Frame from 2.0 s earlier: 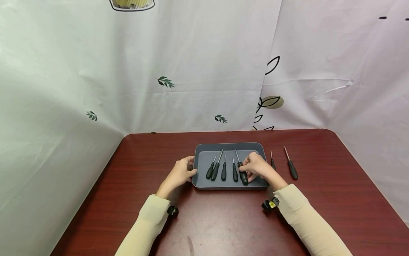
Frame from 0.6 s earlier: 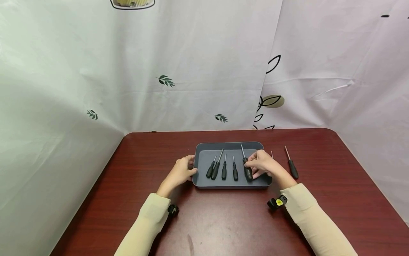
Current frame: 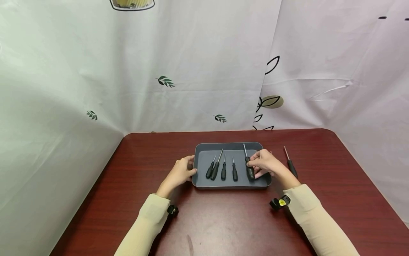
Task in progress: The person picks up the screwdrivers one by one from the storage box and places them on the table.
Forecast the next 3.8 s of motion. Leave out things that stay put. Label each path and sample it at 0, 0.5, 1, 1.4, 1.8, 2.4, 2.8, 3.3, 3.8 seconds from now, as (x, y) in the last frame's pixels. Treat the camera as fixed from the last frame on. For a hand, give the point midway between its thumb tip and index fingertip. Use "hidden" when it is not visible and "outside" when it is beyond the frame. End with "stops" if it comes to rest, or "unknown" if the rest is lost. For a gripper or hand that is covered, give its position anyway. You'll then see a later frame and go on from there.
large black-handled screwdriver: (248, 163) (250, 162) (252, 161) (255, 160) (259, 159) (267, 158) (272, 159) (277, 159) (284, 159)
right hand: (247, 164) (249, 164) (251, 162) (254, 161) (258, 161) (266, 160) (273, 159) (278, 160) (286, 159)

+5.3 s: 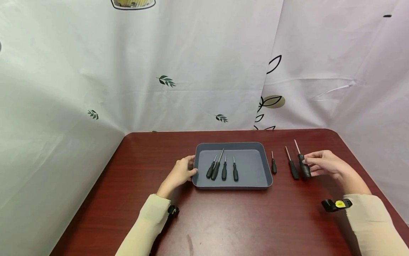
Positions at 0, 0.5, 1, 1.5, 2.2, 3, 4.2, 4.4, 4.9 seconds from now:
right hand: (304, 161) (307, 162) (309, 164) (309, 165) (310, 166) (312, 166) (310, 156) (304, 154) (281, 152)

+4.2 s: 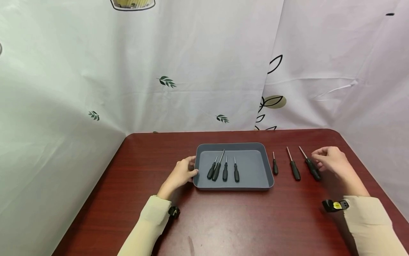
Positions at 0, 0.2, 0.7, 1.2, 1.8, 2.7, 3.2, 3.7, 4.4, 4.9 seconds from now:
right hand: (312, 156) (306, 154) (282, 153) (266, 155) (256, 159) (241, 167) (234, 169) (233, 171) (235, 172) (237, 171)

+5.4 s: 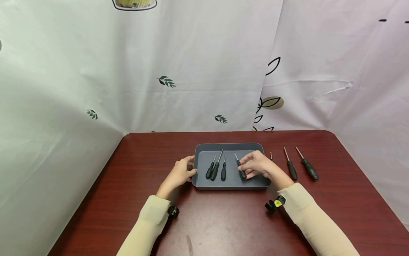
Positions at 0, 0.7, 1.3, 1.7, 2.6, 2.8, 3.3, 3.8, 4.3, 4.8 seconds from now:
small black-handled screwdriver: (240, 167) (246, 164) (252, 163) (257, 161) (264, 161) (266, 161) (270, 159) (277, 161) (284, 160) (296, 160)
right hand: (238, 168) (244, 165) (251, 164) (255, 162) (264, 162) (265, 161) (270, 159) (278, 160) (285, 160) (296, 160)

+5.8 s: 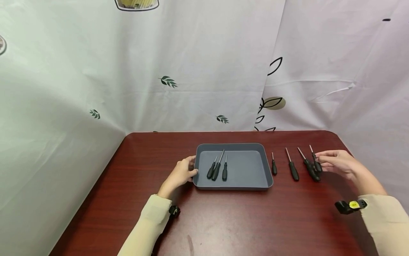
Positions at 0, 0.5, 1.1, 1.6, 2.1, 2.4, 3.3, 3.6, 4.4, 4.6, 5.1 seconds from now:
small black-handled screwdriver: (316, 159) (321, 162) stops
right hand: (318, 159) (323, 161) (323, 161) (324, 160) (322, 164) (324, 162) (325, 162) (326, 161) (324, 153) (319, 151) (306, 151)

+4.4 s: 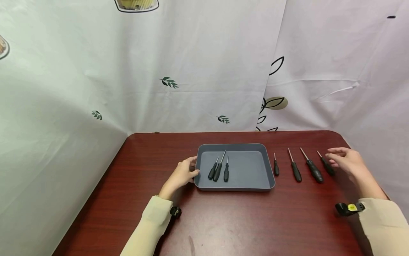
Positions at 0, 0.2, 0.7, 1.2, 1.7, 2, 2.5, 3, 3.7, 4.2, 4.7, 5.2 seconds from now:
left hand: (196, 165) (196, 165) (196, 165) (194, 162) (195, 159) (199, 160) (205, 160) (209, 162) (211, 165) (212, 166) (211, 168) (210, 171)
right hand: (327, 153) (322, 152) (309, 152) (289, 154) (273, 155) (269, 156) (266, 158) (266, 158) (266, 165) stops

